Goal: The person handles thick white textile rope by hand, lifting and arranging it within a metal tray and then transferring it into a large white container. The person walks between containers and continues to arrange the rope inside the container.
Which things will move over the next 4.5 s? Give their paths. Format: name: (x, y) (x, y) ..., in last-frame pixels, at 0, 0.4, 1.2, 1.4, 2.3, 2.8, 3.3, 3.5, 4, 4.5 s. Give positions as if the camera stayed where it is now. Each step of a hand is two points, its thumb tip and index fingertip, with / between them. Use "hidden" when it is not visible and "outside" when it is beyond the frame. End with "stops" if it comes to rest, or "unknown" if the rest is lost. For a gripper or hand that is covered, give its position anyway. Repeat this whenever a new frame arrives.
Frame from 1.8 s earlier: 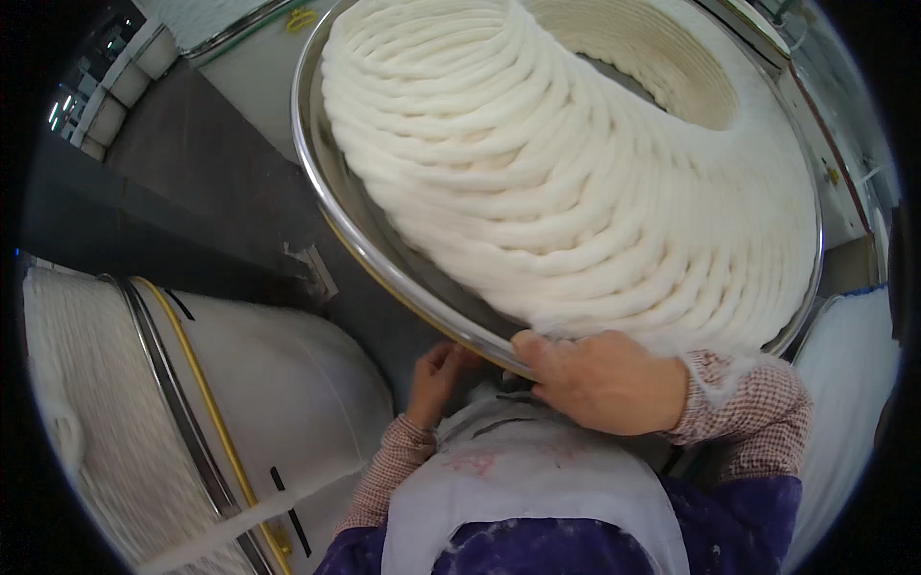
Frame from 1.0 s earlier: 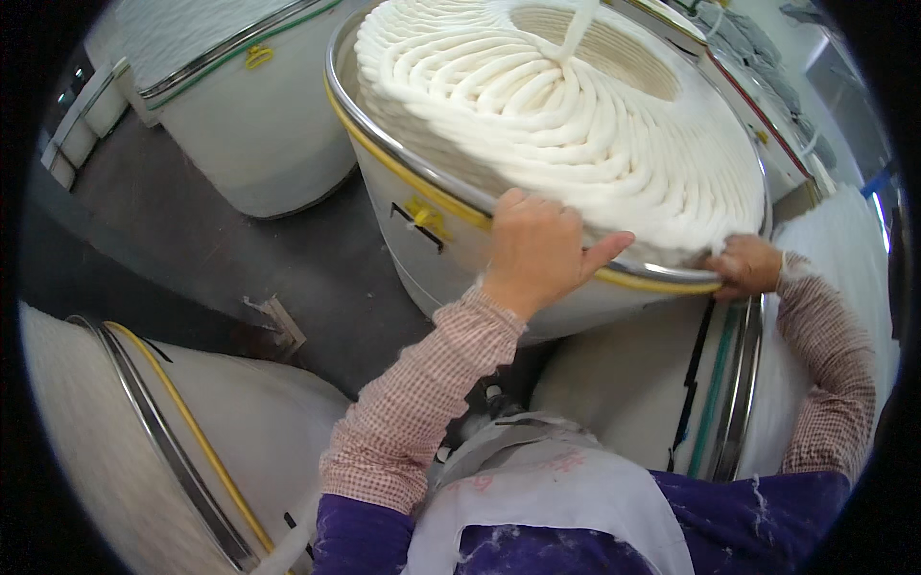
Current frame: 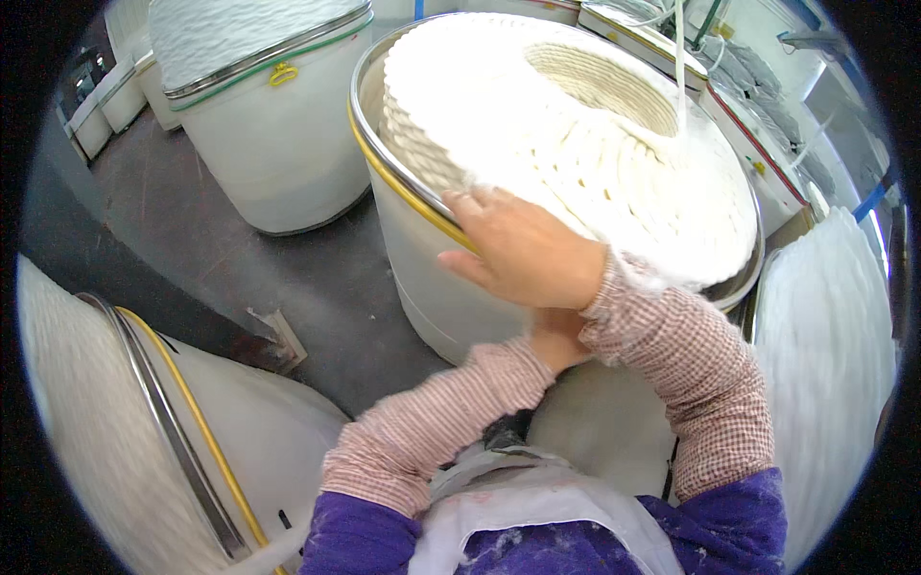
large white can with metal rim and yellow band: (482, 295) (430, 314) (435, 273) (445, 268) (543, 394) (419, 418) (453, 427) (420, 454) (365, 438) (398, 436)
coil of thick cream textile rope: (576, 137) (514, 149) (490, 141) (486, 174) (500, 294) (453, 332) (406, 321) (443, 338) (463, 301) (433, 341)
left hand: (625, 320)/(620, 263) (671, 363)/(679, 312) (364, 193)/(358, 179) (381, 197)/(362, 210) (479, 411)/(456, 377) (502, 460)/(481, 435) (352, 416)/(338, 375) (405, 462)/(365, 436) (477, 495)/(463, 477) (400, 451)/(365, 425)
right hand: (458, 251)/(463, 198) (430, 287)/(434, 236) (499, 253)/(508, 267) (521, 247)/(517, 251) (637, 236)/(633, 239) (501, 415)/(499, 406) (529, 330)/(527, 330) (565, 323)/(561, 322) (624, 355)/(627, 356) (466, 438)/(471, 427)

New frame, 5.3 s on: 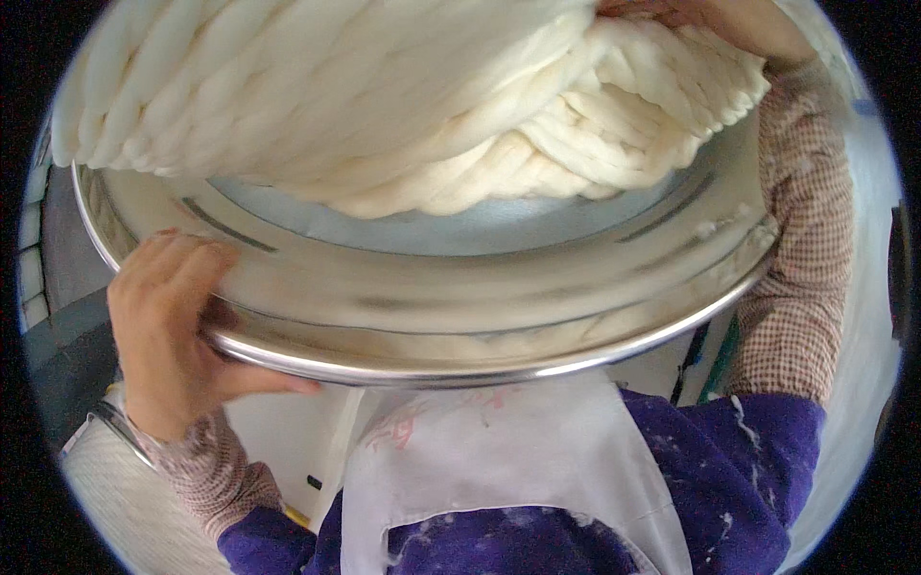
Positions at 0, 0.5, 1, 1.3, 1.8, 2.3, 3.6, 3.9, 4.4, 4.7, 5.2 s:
large white can with metal rim and yellow band: (446, 309) (499, 267) (486, 206) (353, 167) (379, 175) (453, 185) (388, 228) (387, 239) stops
coil of thick cream textile rope: (403, 86) (433, 57) outside outside outside outside (322, 3) (298, 5) (285, 38) (302, 48) (299, 74)
left hand: (347, 393)/(248, 271) (525, 357)/(427, 331) (455, 345)/(350, 280) (491, 338)/(391, 272) (511, 352)/(400, 304) (366, 308)/(250, 248) (554, 356)/(528, 289) (479, 383)/(437, 300) (170, 218)/(161, 186) (152, 259)/(144, 262) outside/(311, 555)
right hand: outside outside (699, 171)/(674, 133) (550, 239)/(521, 187) outside outside (426, 157)/(416, 144) outside outside outside (358, 14)/(403, 31)

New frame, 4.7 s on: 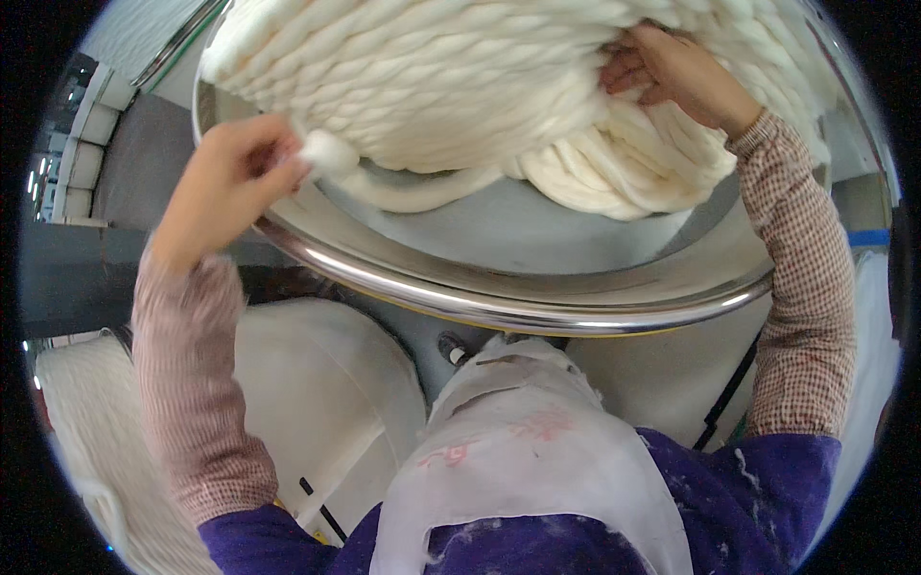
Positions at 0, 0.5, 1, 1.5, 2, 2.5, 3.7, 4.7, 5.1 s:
coil of thick cream textile rope: (504, 79) (504, 91) (522, 2) stops
thick white textile rope strand: hidden outside outside (234, 501) outside outside outside outside outside
left hand: (292, 189)/(277, 188) outside/(356, 553) (407, 468)/(388, 433) (318, 461)/(320, 450) (401, 488)/(416, 473) (375, 396)/(366, 371) (429, 442)/(455, 425) (473, 430)/(490, 401) (463, 455)/(482, 421)
right hand: (620, 24)/(600, 58) (601, 79)/(593, 102) (514, 485)/(455, 374) (387, 496)/(396, 496) (483, 392)/(433, 398) (559, 375)/(534, 378) (479, 451)/(474, 435) (513, 420)/(512, 410) (476, 440)/(465, 433)

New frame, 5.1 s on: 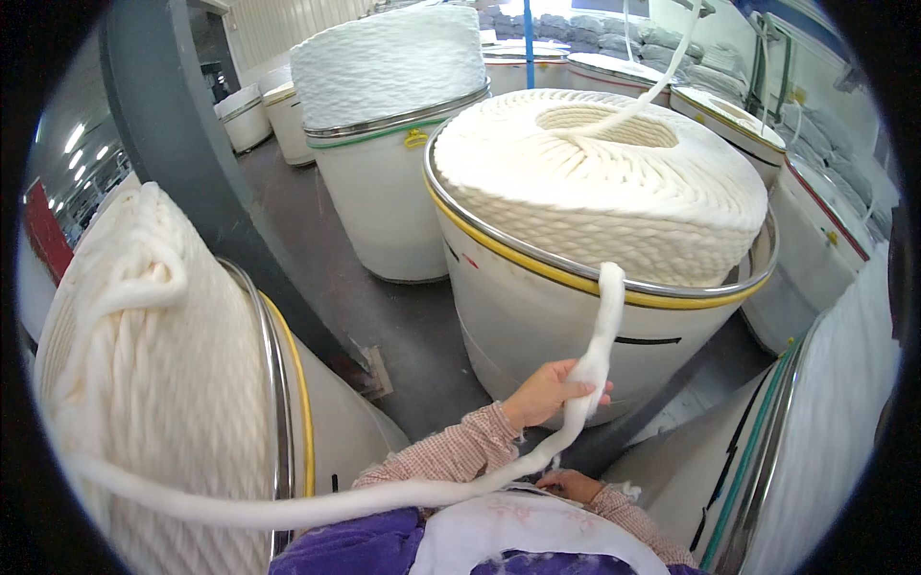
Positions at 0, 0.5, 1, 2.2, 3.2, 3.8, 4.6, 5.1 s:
thick white textile rope strand: (403, 496) (428, 491) (445, 492) (552, 473) (508, 473) (511, 462) (507, 465) (503, 440)
thin wooden stick: hidden (655, 399) (607, 340) (627, 325) (617, 334) (588, 462) hidden hidden
left hand: (592, 389)/(602, 370) (576, 380)/(589, 357) (583, 385)/(594, 360) (590, 393)/(605, 397) (586, 396)/(585, 392) (584, 362)/(592, 384) (551, 344)/(563, 400) (494, 452)/(505, 461)
right hand: (546, 493)/(537, 486) (713, 348)/(700, 343) (620, 270)/(620, 274) (626, 314)/(626, 312) (604, 334)/(608, 346) (579, 476)/(575, 475) (561, 365)/(541, 371) (548, 348)/(530, 346)

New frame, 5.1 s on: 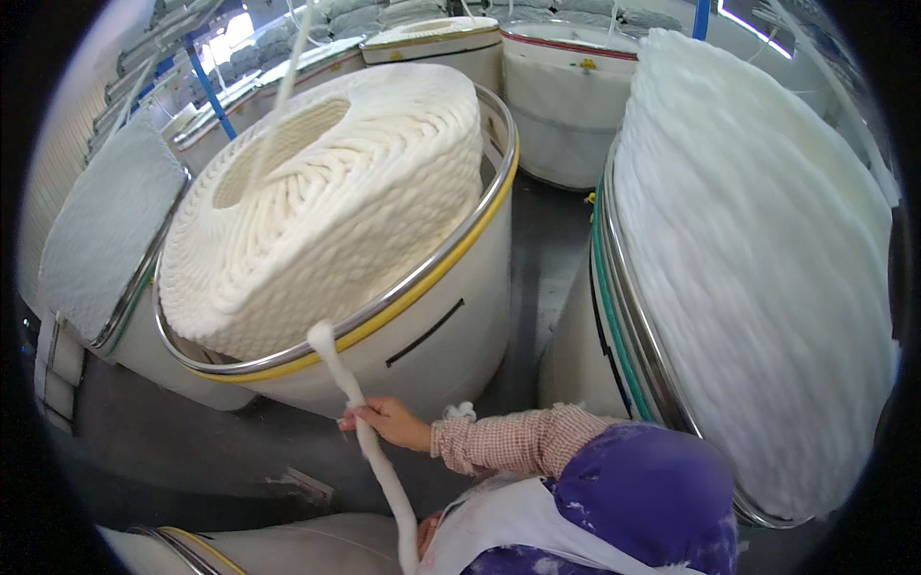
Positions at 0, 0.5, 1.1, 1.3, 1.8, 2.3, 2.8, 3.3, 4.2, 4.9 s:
thick white textile rope strand: (399, 503) (373, 540) (370, 561) (370, 562) (387, 522) (361, 562) outside stops
left hand: (410, 508)/(428, 501) (348, 427)/(344, 410) (313, 433)/(312, 430) (311, 436)/(313, 429) (423, 535)/(413, 527) outside outside unknown
right hand: (355, 408)/(344, 415) (349, 410)/(339, 422) (356, 438)/(346, 444) (356, 435)/(349, 438) (357, 406)/(360, 411) (363, 372)/(375, 368) (564, 531)/(557, 520) (584, 485)/(585, 475) outside/(653, 572) outside

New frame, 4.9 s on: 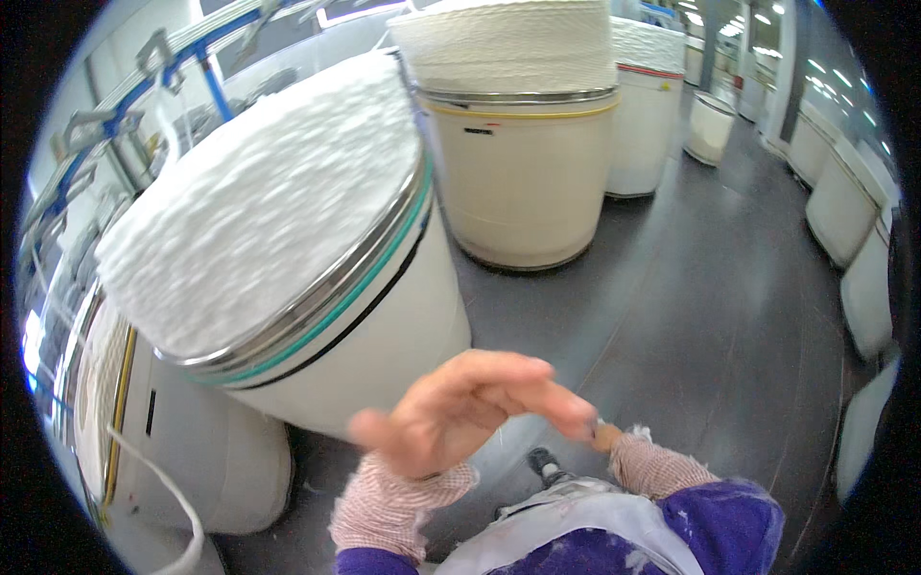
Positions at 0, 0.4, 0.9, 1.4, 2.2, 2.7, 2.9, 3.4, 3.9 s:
left hand: (353, 421)/(532, 369) (564, 430)/(567, 446) (582, 367)/(568, 377) (579, 287)/(568, 290) (700, 249)/(692, 249) (731, 226)/(724, 226) (744, 222)/(737, 223) (793, 256)/(787, 260) (777, 235)/(771, 236)
right hand: (583, 442)/(589, 441) (633, 469)/(639, 474) (680, 351)/(682, 356) (699, 312)/(700, 320) (761, 292)/(759, 300) (761, 289)/(759, 296) (776, 274)/(773, 281) (821, 310)/(817, 319) (812, 281)/(810, 290)

